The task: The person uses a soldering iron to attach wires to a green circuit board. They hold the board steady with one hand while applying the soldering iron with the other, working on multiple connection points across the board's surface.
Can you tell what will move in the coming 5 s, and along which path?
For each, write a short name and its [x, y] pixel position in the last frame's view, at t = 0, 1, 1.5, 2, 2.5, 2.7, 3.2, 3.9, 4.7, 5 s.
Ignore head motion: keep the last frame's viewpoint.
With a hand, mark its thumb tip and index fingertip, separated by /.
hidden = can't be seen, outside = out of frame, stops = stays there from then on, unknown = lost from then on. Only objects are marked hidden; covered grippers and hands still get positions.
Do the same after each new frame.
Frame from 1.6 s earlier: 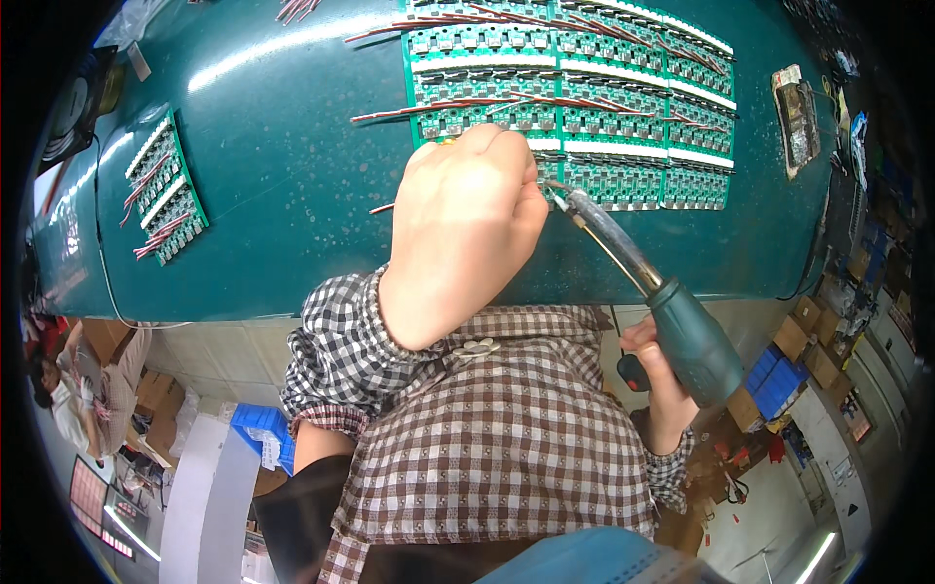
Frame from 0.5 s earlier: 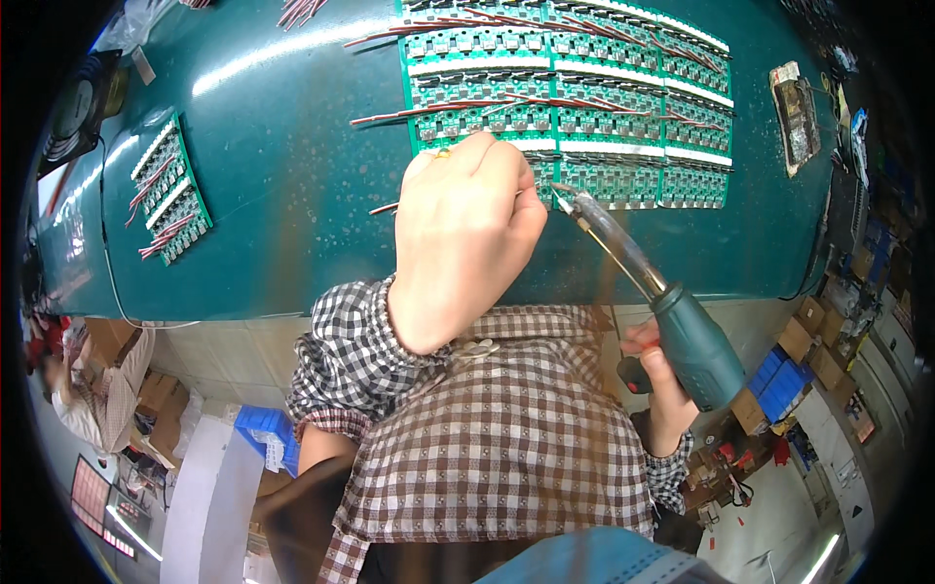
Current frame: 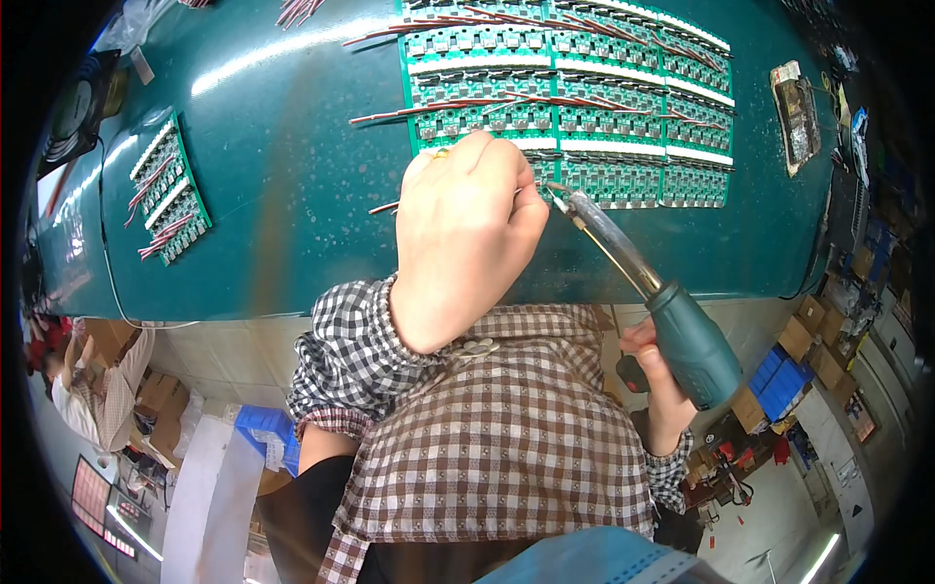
dark green soldering gun: [673, 311] [677, 311] [674, 312] [672, 310] [670, 310] [668, 310] [670, 311] [680, 313] [718, 301] [738, 273]
short red and white wire: [526, 187] [526, 187] [524, 189] [522, 191] [524, 190] [522, 190] [522, 191] [523, 190] [513, 189] [505, 193]
left hand: [515, 186]/[516, 184] [519, 190]/[515, 188] [513, 187]/[511, 186] [517, 188]/[514, 185] [518, 188]/[516, 184] [518, 188]/[516, 184] [517, 188]/[517, 184] [519, 189]/[515, 185] [517, 190]/[513, 184] [342, 97]/[326, 76]
right hand: [644, 346]/[645, 320] [644, 347]/[644, 326] [643, 350]/[647, 317] [638, 348]/[645, 315] [638, 346]/[646, 315] [637, 346]/[643, 317] [626, 351]/[642, 323] [645, 350]/[648, 320] [688, 335]/[678, 316] [715, 306]/[707, 281]

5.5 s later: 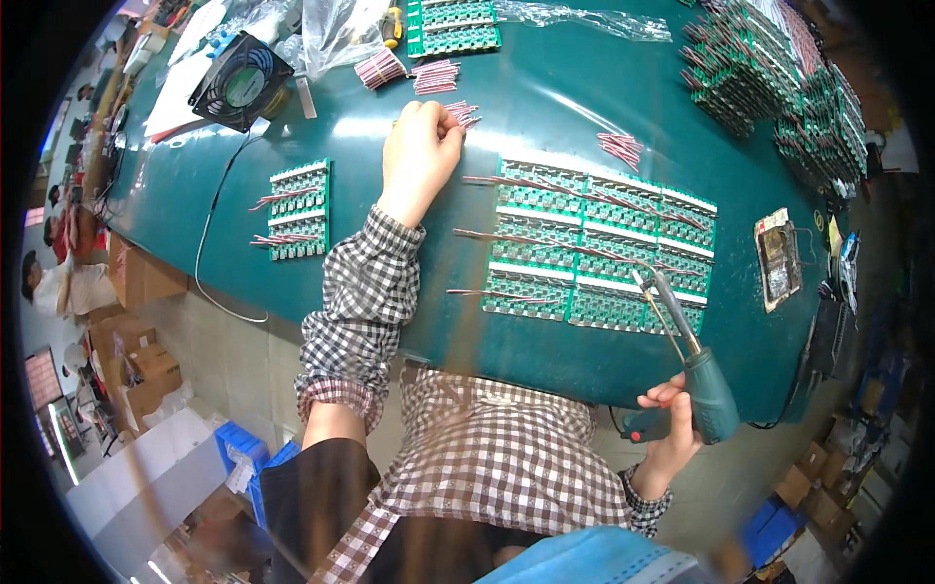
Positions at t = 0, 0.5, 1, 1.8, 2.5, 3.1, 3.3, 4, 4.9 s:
dark green soldering gun: [703, 371] [699, 385] [700, 406] [683, 411] [659, 409] [653, 409] stops
short red and white wire: hidden [548, 263] [556, 305] [566, 303] hidden hidden hidden hidden [563, 305]
left hand: [457, 127]/[446, 126] [541, 266]/[541, 256] [556, 307]/[556, 301] stops
right hand: [680, 393]/[675, 380] [675, 408]/[671, 394] [675, 428]/[675, 410] [660, 433]/[662, 407] [629, 431]/[632, 415] [626, 428]/[627, 421] [609, 434]/[637, 409] [630, 428]/[631, 419] [611, 438]/[647, 409]

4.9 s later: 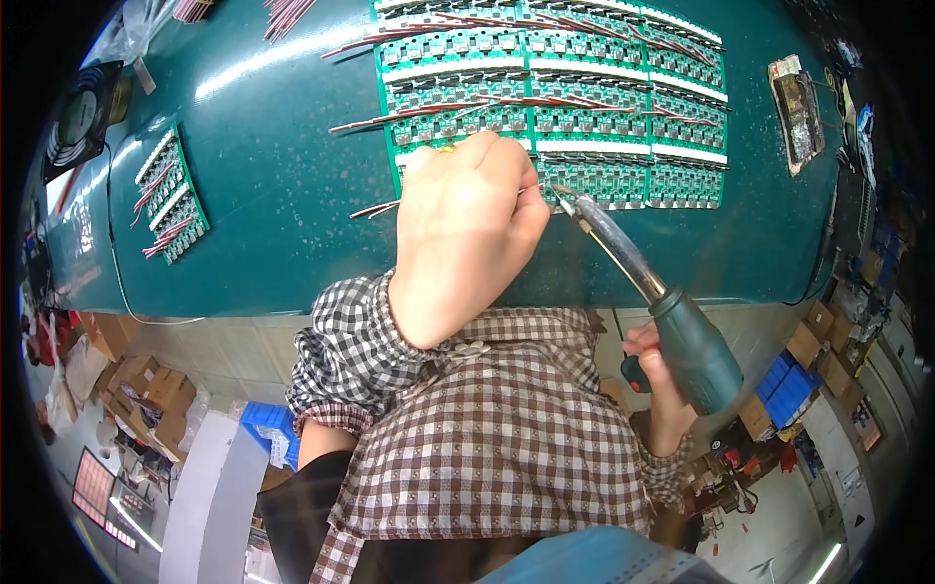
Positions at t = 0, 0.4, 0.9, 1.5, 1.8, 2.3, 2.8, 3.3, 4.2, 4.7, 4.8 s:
dark green soldering gun: [676, 317] [674, 314] [672, 313] [675, 313] [677, 315] [851, 386] [806, 311] [737, 334] [728, 320] [700, 311] [697, 309]
short red and white wire: [527, 188] [529, 189] [530, 188] [534, 189] [530, 190] [521, 190] [511, 189] [611, 212] [511, 188] [526, 189] [530, 189]
left hand: [517, 185]/[517, 184] [522, 187]/[519, 184] [524, 189]/[521, 185] [521, 185]/[524, 185] [524, 188]/[522, 185] [510, 183]/[506, 185] [516, 188]/[513, 181] [608, 213]/[620, 198] [500, 195]/[503, 179] [514, 191]/[515, 190] [518, 189]/[517, 187]
right hand: [628, 355]/[668, 310] [626, 353]/[655, 318] [625, 351]/[653, 317] [626, 353]/[653, 318] [634, 352]/[653, 320] [819, 369]/[826, 346] [788, 325]/[783, 296] [718, 380]/[695, 327] [710, 358]/[693, 316] [677, 346]/[671, 313] [673, 347]/[668, 314]

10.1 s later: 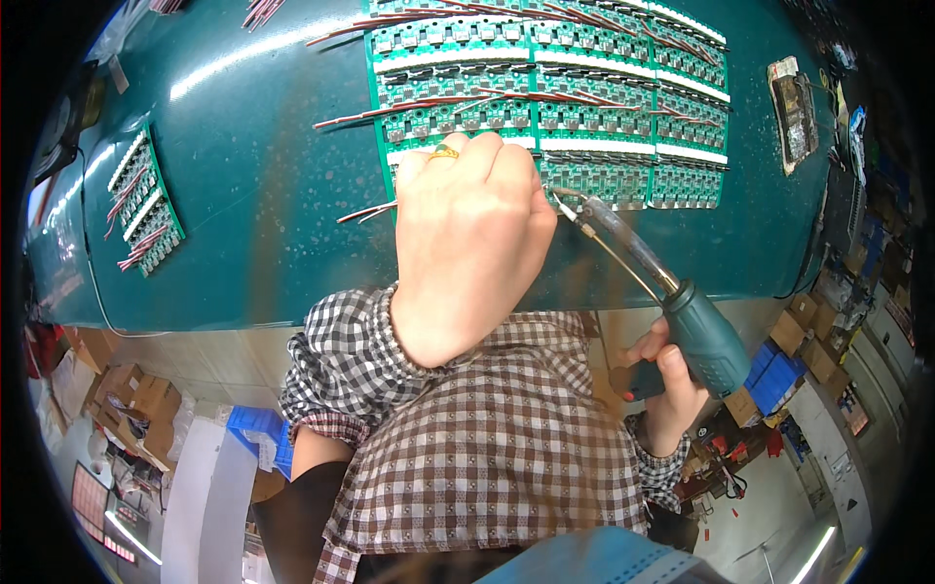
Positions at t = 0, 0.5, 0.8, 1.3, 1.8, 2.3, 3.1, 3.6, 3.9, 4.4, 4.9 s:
dark green soldering gun: [690, 310] [688, 310] [691, 312] [725, 298] [777, 238] [772, 217] [776, 197] [772, 224] [777, 232] [785, 261] [768, 297]
short red and white wire: hidden hidden hidden hidden hidden hidden hidden outside [351, 12] [528, 174] [541, 206]
left hand: [520, 189]/[518, 188] [519, 190]/[520, 188] [520, 190]/[519, 189] [515, 192]/[518, 194] [305, 71]/[283, 51] outside outside outside [349, 18]/[365, 5] [512, 187]/[507, 167] [538, 204]/[546, 195]
right hand: [669, 347]/[658, 317] [669, 345]/[656, 317] [672, 348]/[659, 320] [718, 330]/[688, 301] [777, 257]/[752, 242] [770, 236]/[740, 211] [768, 229]/[744, 208] [772, 236]/[749, 217] [776, 253]/[753, 231] [781, 287]/[757, 259] [758, 337]/[733, 293]

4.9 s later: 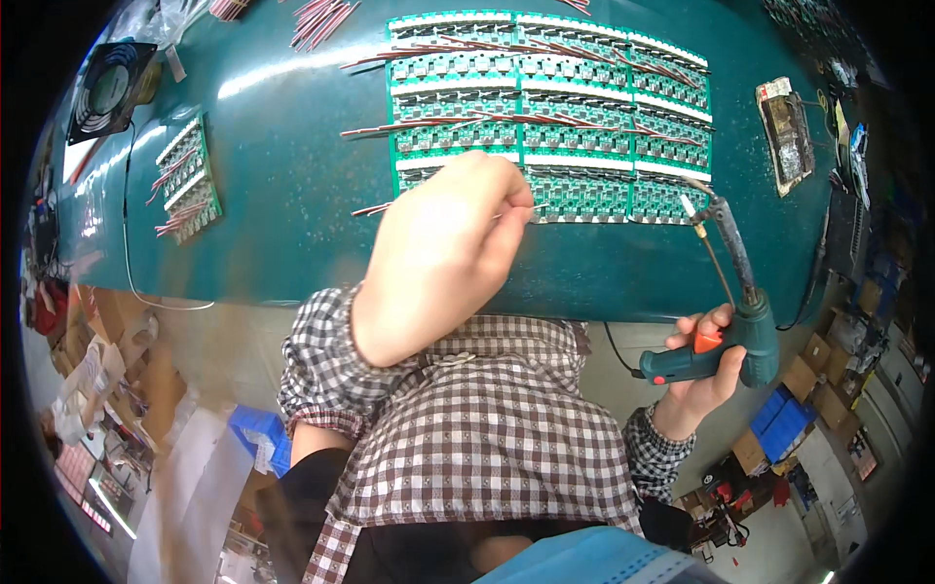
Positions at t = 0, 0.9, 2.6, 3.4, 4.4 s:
dark green soldering gun: [754, 312] [722, 320] [684, 311] [687, 313] [694, 318]
short red and white wire: [514, 210] [523, 203] [545, 199] [547, 198] hidden
left hand: [513, 209]/[518, 200] [527, 202]/[522, 196] stops
right hand: [743, 352]/[718, 310] [705, 357]/[695, 316] [660, 346]/[662, 314] [658, 346]/[662, 317] [666, 351]/[673, 320]

